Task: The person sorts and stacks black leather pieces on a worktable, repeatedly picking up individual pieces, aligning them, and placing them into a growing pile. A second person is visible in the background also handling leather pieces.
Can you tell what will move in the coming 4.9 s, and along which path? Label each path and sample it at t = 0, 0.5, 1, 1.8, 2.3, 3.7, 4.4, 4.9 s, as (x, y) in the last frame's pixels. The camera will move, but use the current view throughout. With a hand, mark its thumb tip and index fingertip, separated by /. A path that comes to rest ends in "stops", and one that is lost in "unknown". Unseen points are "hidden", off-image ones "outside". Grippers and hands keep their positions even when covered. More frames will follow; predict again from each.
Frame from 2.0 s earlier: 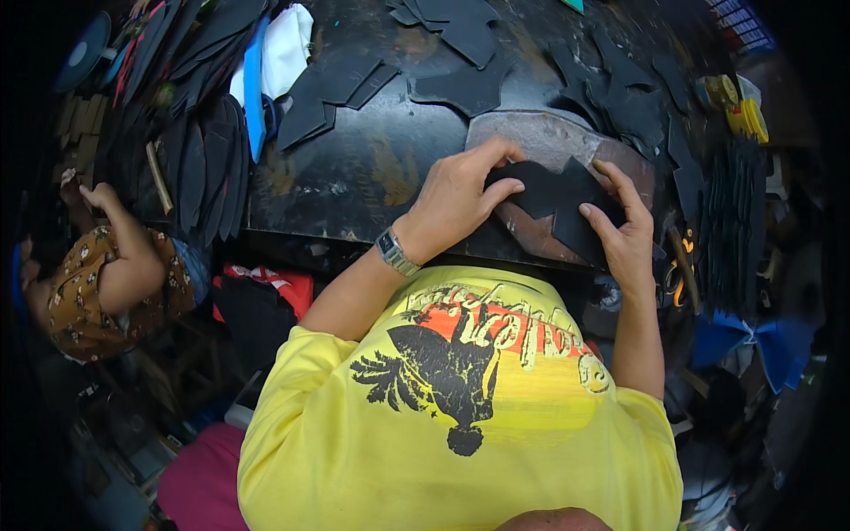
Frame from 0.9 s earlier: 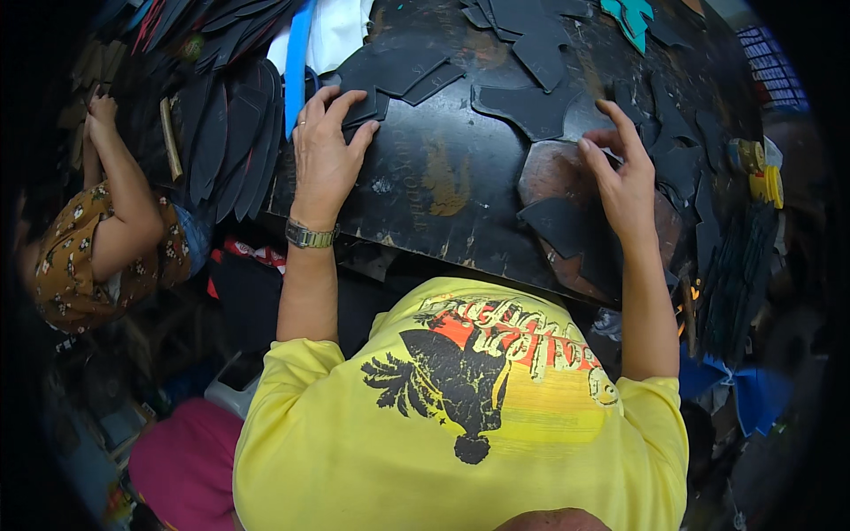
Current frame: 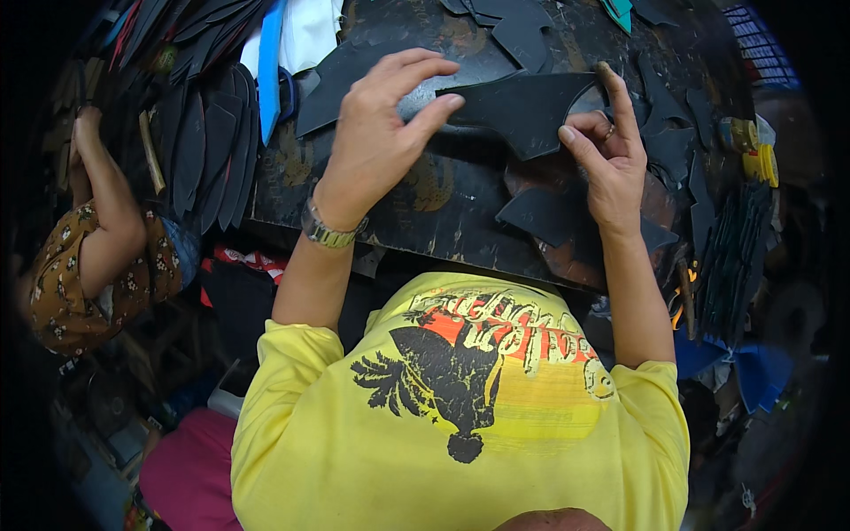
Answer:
curved black leather piece: (523, 109) (526, 103) (498, 68) (567, 66) (577, 78) (655, 150) (692, 140) (697, 111)
left hand: (456, 102)/(451, 67) (496, 101)/(483, 80) (476, 79)/(478, 64) (566, 71)/(565, 75) (574, 88)/(574, 88) (574, 123)/(583, 111) (614, 148)/(624, 133) (611, 148)/(618, 138)
right hand: (560, 131)/(597, 70) (559, 154)/(591, 93) (654, 185)/(676, 144) (692, 130)/(713, 112) (708, 117)/(736, 100) (681, 138)/(697, 103) (722, 148)/(741, 126) (709, 138)/(729, 118)

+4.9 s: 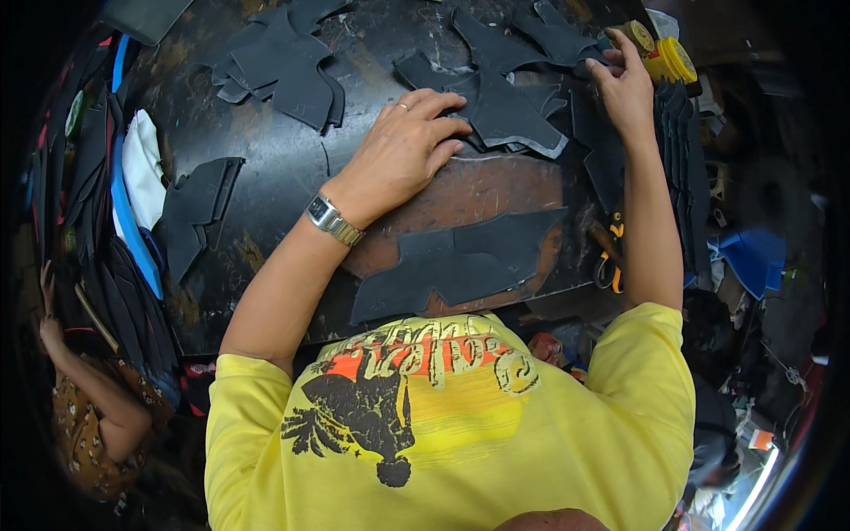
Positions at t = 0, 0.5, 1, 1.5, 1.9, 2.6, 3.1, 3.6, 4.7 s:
curved black leather piece with a pale edge: (515, 117) (527, 109) (447, 229) (443, 239) stops
curved black leather piece: hidden hidden (507, 107) (507, 107) (493, 116) (523, 114) (489, 109) (479, 119) (453, 160)
left hand: (454, 145)/(462, 127) (454, 145)/(462, 127) (449, 141)/(456, 125) (451, 143)/(454, 130) (446, 143)/(450, 124) (455, 141)/(460, 127) (439, 74)/(449, 91) (460, 99)/(459, 101) (422, 155)/(426, 150)
right hand: (587, 63)/(605, 30) (578, 123)/(589, 69) (511, 198)/(496, 138) (529, 128)/(524, 69) (533, 141)/(507, 101) (571, 139)/(586, 99) (530, 140)/(546, 98) (519, 145)/(529, 102) (506, 169)/(507, 123)

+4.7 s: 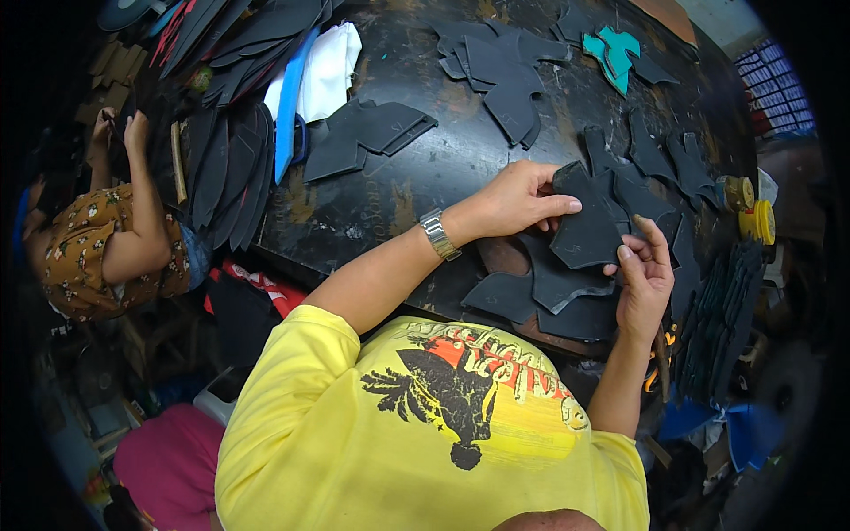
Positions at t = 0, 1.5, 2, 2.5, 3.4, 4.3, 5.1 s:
curved black leather piece: (587, 223) (497, 148) (489, 127) (482, 150) (494, 153) stops
long black leather pieces with teal edges: (505, 86) (506, 78) (594, 66) (644, 117) (672, 198) (655, 203) (649, 202)
curved black leather piece: hidden hidden (486, 64) (486, 64) (476, 33) (531, 127) (522, 128)
left hand: (577, 207)/(577, 205) (490, 126)/(489, 115) (480, 110)/(479, 110) (468, 108)/(446, 100) (454, 61)/(446, 54) (493, 139)/(479, 108) (452, 147)/(465, 113)
right hand: (622, 249)/(636, 216) (519, 97)/(528, 50) (618, 69)/(636, 52) (672, 141)/(681, 120) (689, 230)/(701, 197) (673, 231)/(683, 198) (672, 224)/(682, 191)

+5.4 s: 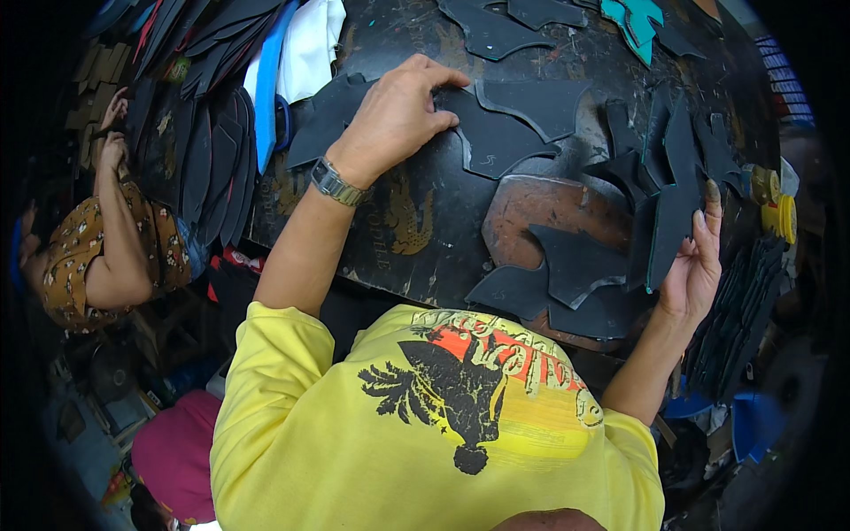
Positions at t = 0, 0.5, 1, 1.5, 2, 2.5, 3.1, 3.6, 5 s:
curved black leather piece: (498, 139) (472, 145) (432, 136) (450, 143) (548, 104) (539, 94) stops
long black leather pieces with teal edges: (675, 190) (674, 192) (675, 191) (672, 194) (658, 190) (656, 186) (656, 183) (648, 183) (640, 183)
curved black leather piece: (494, 32) (494, 32) (494, 32) (494, 32) (494, 32) (494, 32) (494, 32) (491, 35) (466, 55)
left hand: (448, 116)/(460, 81) (422, 110)/(432, 83) (368, 109)/(375, 77) (396, 106)/(404, 75) (507, 65)/(496, 46) (492, 69)/(489, 60) (450, 7)/outside (440, 15)/(436, 3) outside
right hand: (699, 224)/(711, 184) (697, 226)/(710, 185) (695, 218)/(707, 186) (690, 224)/(704, 188) (679, 221)/(696, 185) (674, 218)/(691, 181) (674, 213)/(690, 177) (669, 211)/(684, 175) (663, 207)/(678, 172)

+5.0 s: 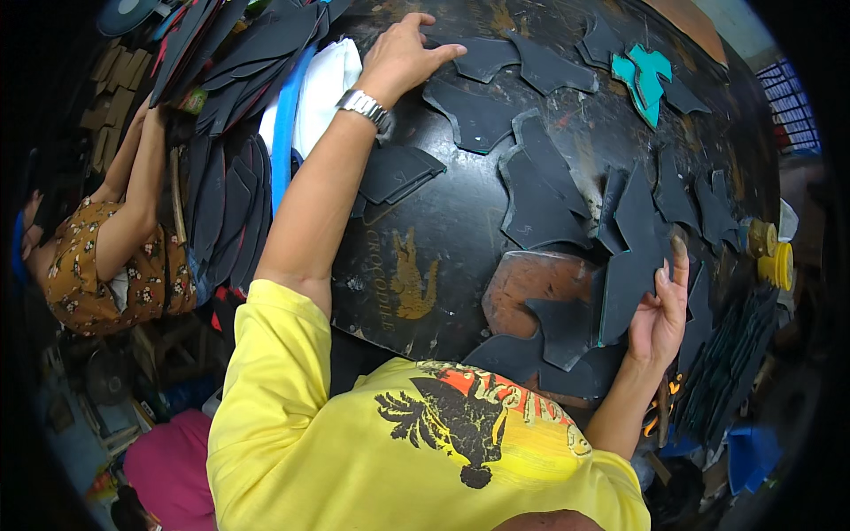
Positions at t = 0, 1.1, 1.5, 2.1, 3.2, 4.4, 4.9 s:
long black leather pieces with teal edges: (636, 250) (623, 251) (621, 252) (621, 254) stops
left hand: (461, 53)/(427, 21) (432, 32)/(421, 3) (519, 46)/(494, 14) (488, 39)/(482, 19) (515, 44)/(510, 33) (533, 50)/(516, 32) (536, 67)/(529, 37)

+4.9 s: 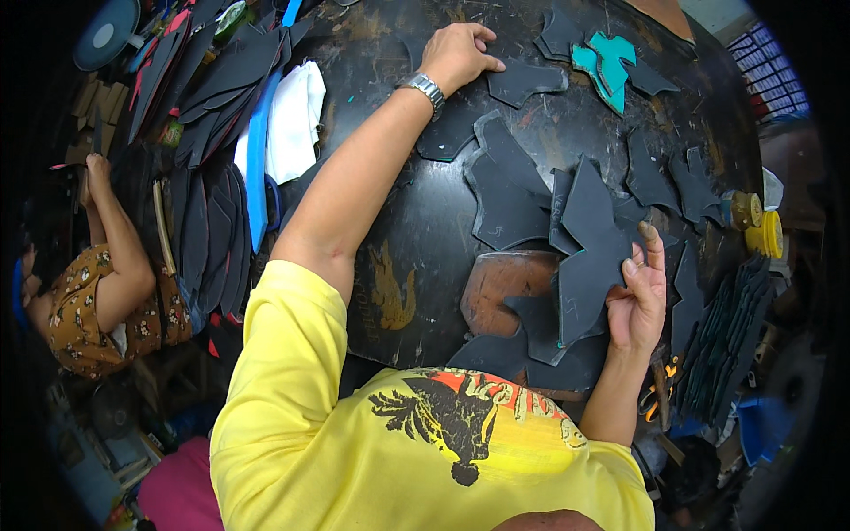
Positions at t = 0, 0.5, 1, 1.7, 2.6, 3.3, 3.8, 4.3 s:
curved black leather piece: (511, 159) (511, 159) (511, 159) (511, 159) (511, 159) (511, 159) (523, 166) (524, 125)
long black leather pieces with teal edges: (592, 247) (591, 249) (594, 238) (592, 228) (584, 239) (587, 241) (650, 245) (641, 249)
curved black leather piece: (446, 133) (446, 133) (446, 133) (446, 133) (443, 119) (429, 120) (441, 141) (441, 141)
curved black leather piece: (522, 82) (529, 54) (486, 186) (521, 80) (516, 74) stops
left hand: (498, 68)/(489, 38) (482, 22)/outside (507, 111)/(527, 71) (478, 37)/(476, 13) (413, 95)/(400, 62) (398, 78)/(393, 59) (493, 127)/(492, 97) (481, 89)/(476, 73)
right hand: (623, 267)/(642, 221) (622, 266)/(641, 221) (629, 257)/(646, 215) (624, 249)/(642, 210) (620, 257)/(639, 215) (624, 257)/(644, 215) (671, 267)/(686, 223) (660, 266)/(676, 223)

